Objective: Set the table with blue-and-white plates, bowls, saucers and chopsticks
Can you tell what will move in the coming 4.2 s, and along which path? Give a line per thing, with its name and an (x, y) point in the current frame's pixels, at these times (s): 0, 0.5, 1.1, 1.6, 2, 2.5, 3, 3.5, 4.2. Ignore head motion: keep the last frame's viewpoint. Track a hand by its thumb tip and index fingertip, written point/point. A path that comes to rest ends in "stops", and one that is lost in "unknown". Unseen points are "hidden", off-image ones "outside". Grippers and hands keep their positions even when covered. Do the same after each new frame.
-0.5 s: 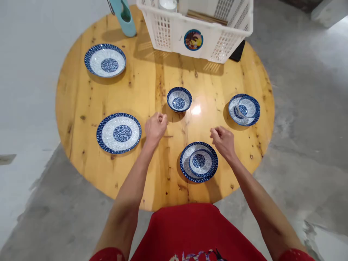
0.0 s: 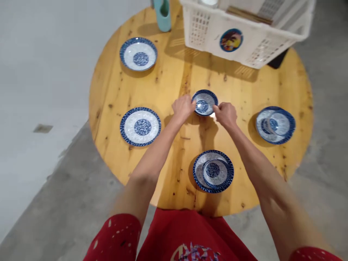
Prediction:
small blue-and-white bowl: (205, 102) (195, 101) (138, 126) stops
left hand: (193, 102)/(190, 104) (179, 102)/(179, 106) (125, 129)/(128, 133) (123, 129)/(126, 133) (123, 129)/(126, 132) (113, 141)/(118, 146) (128, 184)/(132, 187) (151, 205)/(153, 208) (151, 222)/(152, 225)
right hand: (213, 107)/(216, 114) (205, 106)/(207, 114) (152, 125)/(155, 131) (150, 126)/(154, 132) (148, 126)/(154, 132) (173, 145)/(179, 155) (191, 205)/(192, 211) (221, 234)/(217, 232) (221, 246)/(217, 241)

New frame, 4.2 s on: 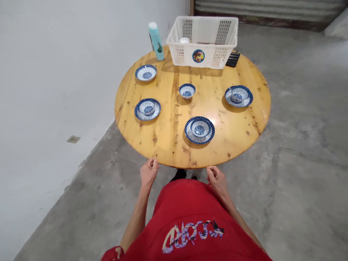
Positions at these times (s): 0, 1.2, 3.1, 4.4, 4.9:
left hand: (156, 160)/(158, 165) (159, 157)/(161, 161) (101, 173)/(105, 176) (133, 104)/(133, 108) (139, 104)/(137, 108)
right hand: (208, 169)/(207, 172) (210, 168)/(208, 171) (150, 174)/(153, 176) (146, 111)/(146, 118) (148, 112)/(145, 117)

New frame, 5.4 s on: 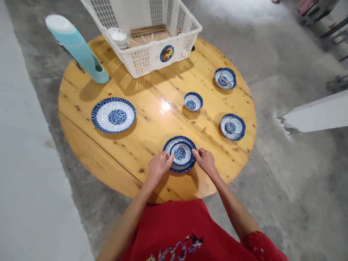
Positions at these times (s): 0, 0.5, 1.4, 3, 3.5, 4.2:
small blue-and-white bowl: (193, 102) (193, 102) (193, 102) (179, 110) (115, 114) (114, 113)
left hand: (172, 154)/(169, 161) (173, 157)/(170, 165) (176, 160)/(175, 164) (144, 152)/(148, 156) (100, 119)/(103, 116) (100, 116)/(104, 112)
right hand: (193, 150)/(197, 158) (192, 148)/(197, 156) (191, 156)/(196, 164) (185, 115)/(184, 116) (129, 116)/(128, 117) (126, 116)/(125, 115)

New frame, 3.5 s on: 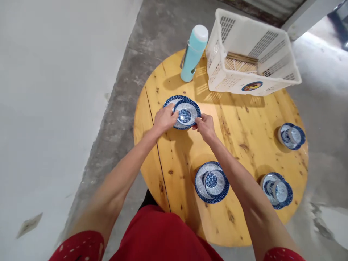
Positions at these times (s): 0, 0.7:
right hand: (196, 122)/(195, 122) (190, 118)/(191, 118)

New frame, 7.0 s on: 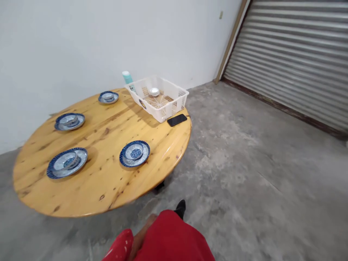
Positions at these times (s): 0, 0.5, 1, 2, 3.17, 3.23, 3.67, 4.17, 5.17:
stack of white saucers: (154, 91) (154, 91) (154, 91) (154, 91) (153, 93) (152, 92) (151, 94) (150, 91) (147, 84)

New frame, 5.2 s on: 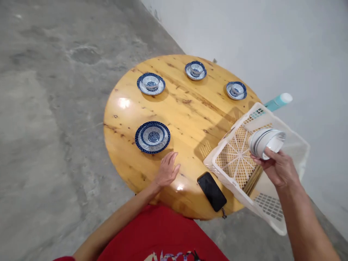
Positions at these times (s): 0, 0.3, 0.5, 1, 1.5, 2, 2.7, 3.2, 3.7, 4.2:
stack of white saucers: (267, 144) (196, 168) (140, 174) (112, 178) (132, 192) (111, 191) outside (49, 122) (85, 108) (89, 82)
left hand: (178, 164)/(178, 152) (177, 168)/(181, 142) (155, 177)/(165, 153) (117, 168)/(132, 161) (125, 181)/(134, 173) (103, 181)/(118, 172) outside/(31, 158) (35, 111)/(60, 116) (81, 100)/(96, 104) (93, 78)/(104, 86)
right hand: (262, 149)/(262, 145) (202, 170)/(204, 164) (161, 176)/(168, 170) (127, 179)/(138, 175) (140, 189)/(144, 180) (119, 187)/(126, 176) (7, 169)/(29, 166) (57, 124)/(66, 122) (91, 112)/(101, 112) (97, 90)/(104, 94)

